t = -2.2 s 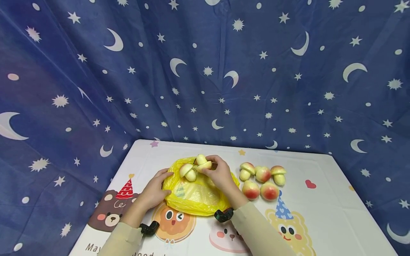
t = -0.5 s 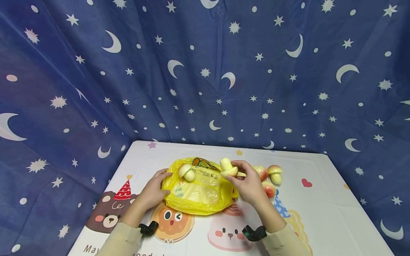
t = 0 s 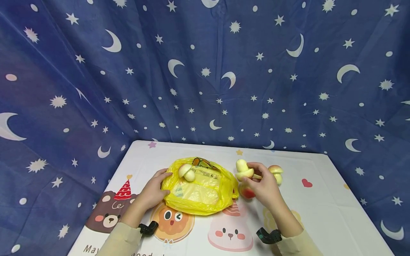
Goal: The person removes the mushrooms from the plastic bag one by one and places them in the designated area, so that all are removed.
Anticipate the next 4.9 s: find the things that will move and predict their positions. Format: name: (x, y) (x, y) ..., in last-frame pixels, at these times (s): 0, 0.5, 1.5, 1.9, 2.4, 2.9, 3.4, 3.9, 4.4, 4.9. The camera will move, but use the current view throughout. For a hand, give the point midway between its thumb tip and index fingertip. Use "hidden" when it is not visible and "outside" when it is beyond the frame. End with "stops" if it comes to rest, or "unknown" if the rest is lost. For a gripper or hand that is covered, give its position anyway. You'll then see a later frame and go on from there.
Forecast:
cream mushroom with red-tinted cap: (244, 170) (257, 173) (277, 177) (283, 181) (287, 187) (285, 191) stops
right hand: (244, 171) (257, 174) (277, 176) (282, 179) (286, 186) (284, 191) (285, 191) (285, 188) (287, 187) (290, 183)

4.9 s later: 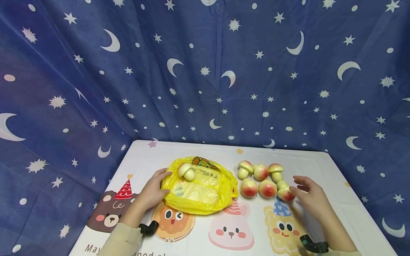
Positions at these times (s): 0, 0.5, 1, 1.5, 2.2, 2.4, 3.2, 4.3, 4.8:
right hand: (291, 181) (289, 173) (275, 168) (261, 165) (236, 163) (231, 163) (212, 164) (195, 165) (191, 167)

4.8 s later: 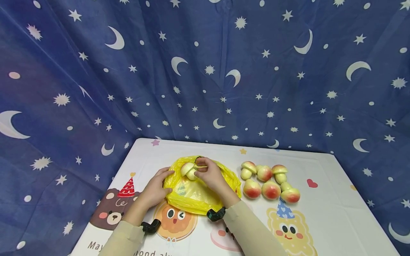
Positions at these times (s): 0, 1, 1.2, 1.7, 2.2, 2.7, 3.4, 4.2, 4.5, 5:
cream mushroom with red-tinted cap: (189, 171) (188, 171) (188, 171) (189, 172) (194, 171) (202, 173) (214, 177) (229, 185) (234, 189) (242, 197)
right hand: (194, 166) (188, 169) (189, 170) (190, 170) (196, 170) (203, 171) (215, 175) (230, 184) (236, 187) (244, 195)

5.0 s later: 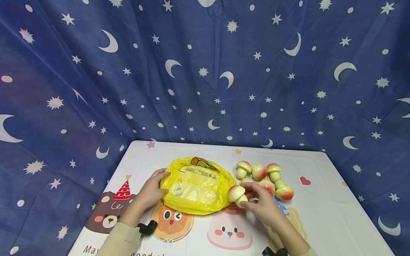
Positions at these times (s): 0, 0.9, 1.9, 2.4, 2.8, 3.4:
cream mushroom with red-tinted cap: (238, 196) (249, 207) (252, 208) stops
right hand: (239, 194) (250, 206) (254, 206) (255, 205) (258, 204) (262, 200)

